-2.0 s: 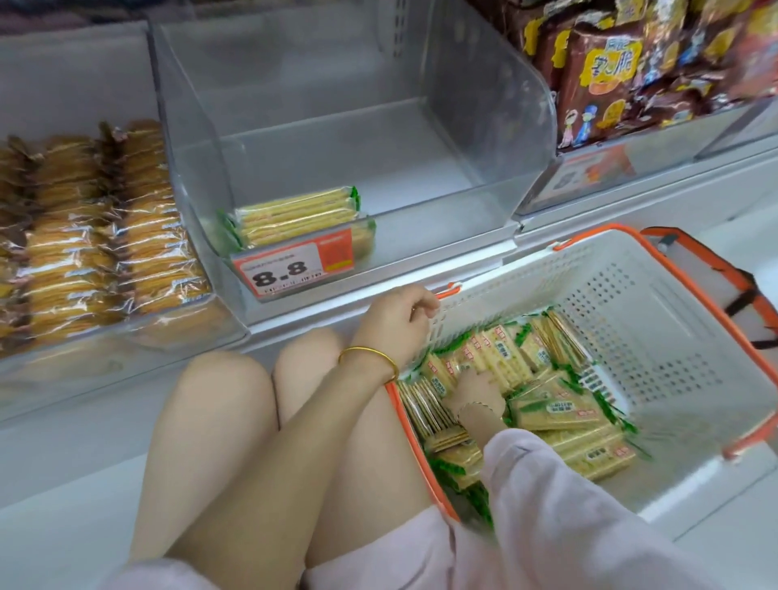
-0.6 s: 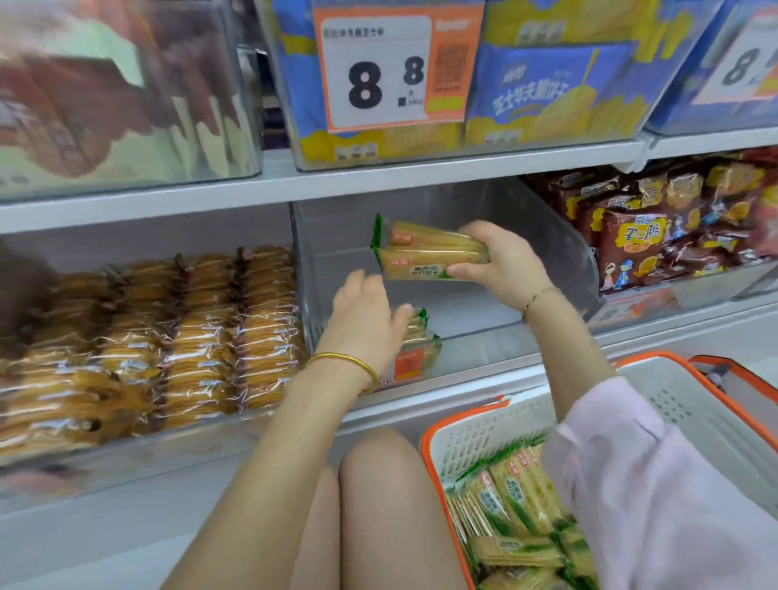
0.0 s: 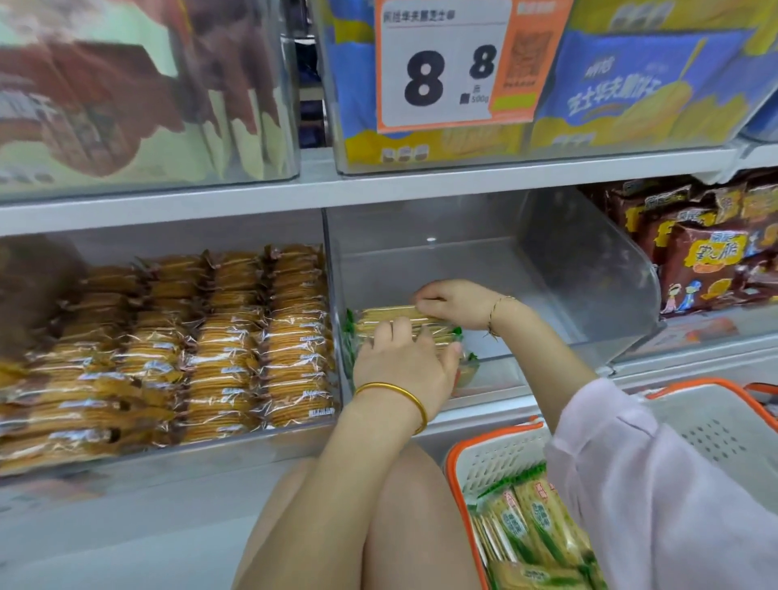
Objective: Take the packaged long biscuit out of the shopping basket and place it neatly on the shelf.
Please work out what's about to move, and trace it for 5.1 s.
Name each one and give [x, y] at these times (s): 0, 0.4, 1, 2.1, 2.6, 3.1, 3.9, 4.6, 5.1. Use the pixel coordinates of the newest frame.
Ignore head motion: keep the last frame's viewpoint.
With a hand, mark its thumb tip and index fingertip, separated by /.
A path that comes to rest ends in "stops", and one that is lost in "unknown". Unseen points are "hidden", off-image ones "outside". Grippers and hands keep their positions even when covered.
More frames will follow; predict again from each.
bunch of green-edged cracker packs: hidden hidden [592, 543] [561, 509] [585, 491] [592, 500] [580, 449] [490, 260] [388, 295]
left hand: [452, 341]/[424, 330] [452, 346]/[420, 327] [550, 420]/[552, 402] [521, 460]/[536, 455] [577, 471]/[531, 439] [519, 455]/[530, 450] [526, 438]/[543, 394] [443, 318]/[428, 315] [433, 330]/[422, 309]
right hand: [418, 301]/[410, 297] [413, 303]/[407, 293] [583, 355]/[568, 334] [533, 535]/[544, 532] [566, 505]/[578, 495] [617, 507]/[653, 456] [612, 454]/[591, 397] [507, 281]/[500, 243] [403, 293]/[396, 282]

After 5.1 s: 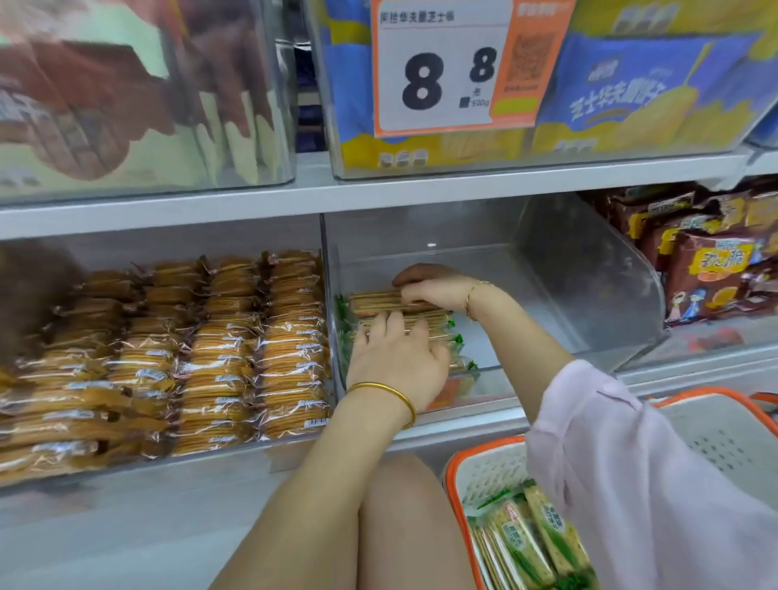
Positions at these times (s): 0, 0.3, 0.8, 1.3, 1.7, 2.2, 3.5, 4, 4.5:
bunch of green-edged cracker packs: outside outside outside outside outside outside [557, 515] [555, 511] [567, 493]
left hand: [432, 338]/[421, 316] [431, 339]/[417, 324] [431, 339]/[417, 325] [471, 361]/[461, 346] [537, 496]/[545, 479] [523, 472]/[539, 464] [537, 457]/[538, 478] [551, 487]/[541, 452] [528, 462]/[524, 454]
right hand: [402, 300]/[395, 288] [397, 300]/[387, 290] [395, 296]/[382, 291] [546, 311]/[526, 281] [613, 562]/[588, 534] outside [581, 519]/[552, 487] [579, 483]/[608, 447] [623, 514]/[622, 499]

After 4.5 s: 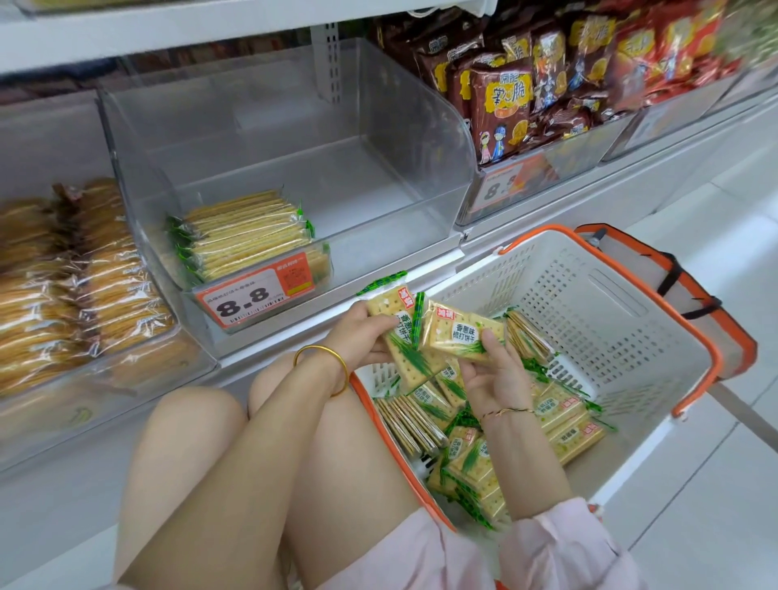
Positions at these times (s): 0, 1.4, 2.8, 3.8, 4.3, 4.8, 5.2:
bunch of green-edged cracker packs: [432, 331] [263, 142] [228, 191] stops
bunch of green-edged cracker packs: [455, 363] [455, 363] [455, 363] [457, 359] [444, 343] [445, 336] [420, 273]
left hand: [398, 319]/[394, 315] [264, 214]/[251, 200] [326, 206]/[317, 194] [400, 337]/[416, 330] [427, 337]/[404, 310] [421, 334]/[410, 312] [400, 267]/[387, 252]
right hand: [475, 332]/[480, 325] [288, 155]/[276, 119] [348, 159]/[309, 131] [452, 385]/[482, 358] [447, 382]/[457, 361] [480, 324]/[467, 317] [436, 320]/[440, 252]

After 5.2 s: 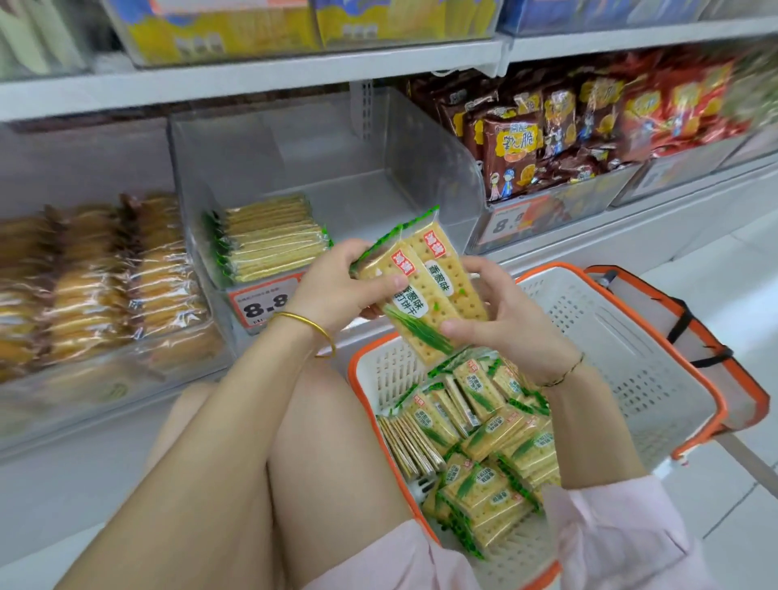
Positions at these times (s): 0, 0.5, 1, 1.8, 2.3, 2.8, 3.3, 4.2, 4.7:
bunch of green-edged cracker packs: [423, 290] [316, 155] [254, 190] [246, 198] [256, 194] stops
bunch of green-edged cracker packs: [478, 383] [478, 383] [478, 383] [478, 383] [478, 383] [478, 383] [465, 387] [413, 388] [444, 386]
left hand: [407, 284]/[396, 270] [302, 210]/[285, 203] [297, 215]/[279, 199] [299, 216]/[281, 205] [377, 222]/[379, 216] [410, 353]/[425, 344] [405, 350]/[415, 350] [407, 369]/[401, 355] [414, 361]/[400, 347]
right hand: [435, 332]/[444, 274] [345, 180]/[341, 132] [275, 188]/[259, 178] [269, 189]/[275, 183] [413, 187]/[398, 171] [498, 389]/[498, 375] [480, 391]/[484, 386] [421, 455]/[427, 445] [478, 387]/[469, 373]

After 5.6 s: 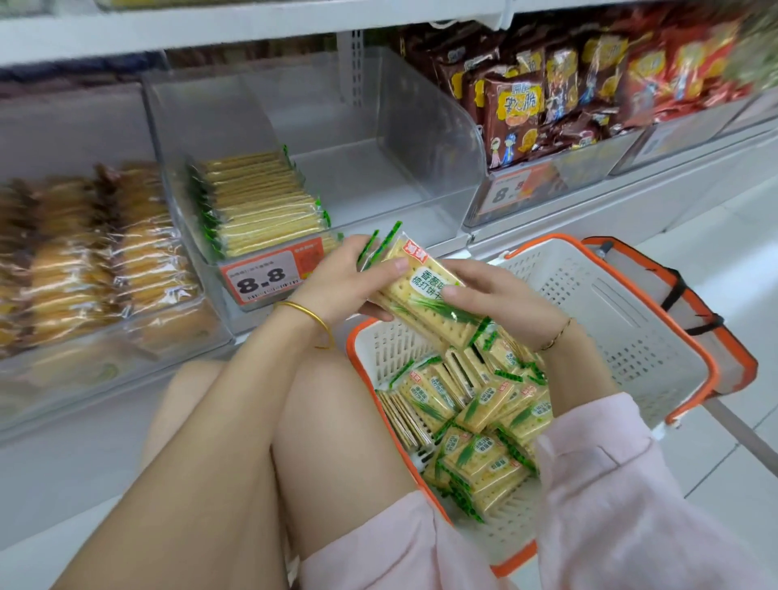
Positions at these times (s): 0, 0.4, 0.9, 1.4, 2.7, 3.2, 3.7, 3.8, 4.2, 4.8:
bunch of green-edged cracker packs: [424, 290] [350, 130] [288, 113] [255, 134] [236, 145] stops
bunch of green-edged cracker packs: [405, 418] [405, 418] [405, 418] [405, 418] [405, 418] [405, 418] [405, 418] [403, 414] [407, 404] [461, 312]
left hand: [408, 266]/[398, 260] [289, 137]/[280, 138] [281, 157]/[253, 136] [275, 168]/[246, 144] [272, 168]/[234, 148] [350, 176]/[360, 152] [410, 316]/[427, 308] [409, 313]/[422, 306] [404, 312]/[417, 310] [442, 306]/[432, 291]
right hand: [432, 297]/[419, 273] [377, 169]/[367, 120] [312, 122]/[302, 97] [293, 135]/[272, 114] [257, 146]/[273, 135] [403, 139]/[394, 117] [441, 392]/[441, 380] [405, 412]/[418, 397] [412, 412]/[423, 408] [471, 343]/[475, 305]

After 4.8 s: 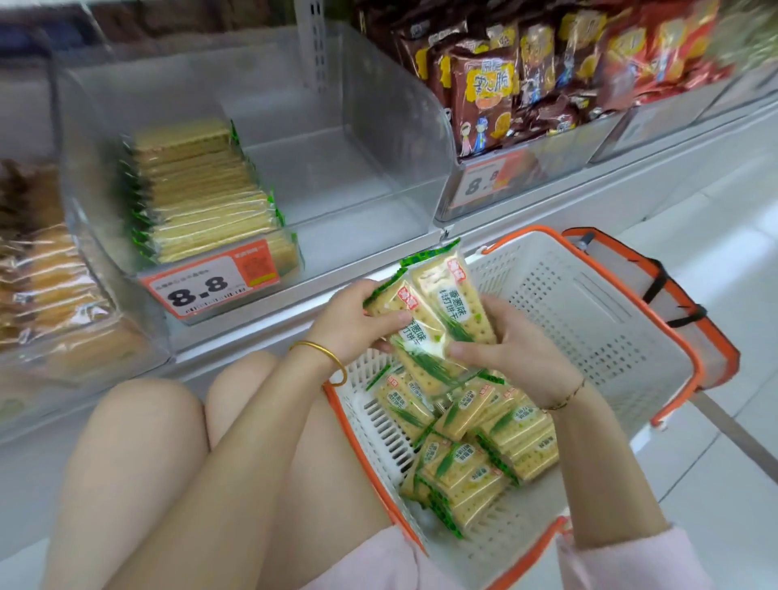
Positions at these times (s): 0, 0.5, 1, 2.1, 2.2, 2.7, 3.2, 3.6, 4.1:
bunch of green-edged cracker packs: [430, 319] [332, 105] [331, 191] [343, 214] [349, 211] [348, 218] stops
left hand: [411, 311]/[400, 295] [299, 142]/[272, 100] [316, 203]/[307, 169] [333, 201]/[319, 219] [334, 202]/[319, 220] [360, 211]/[363, 193] [386, 325]/[404, 310] [377, 327]/[394, 314] [376, 330]/[391, 318]
right hand: [442, 353]/[446, 309] [367, 145]/[348, 79] [368, 202]/[345, 187] [376, 191]/[375, 208] [382, 190]/[378, 205] [438, 167]/[415, 148] [468, 394]/[493, 371] [427, 411]/[468, 367] [424, 404]/[455, 355]

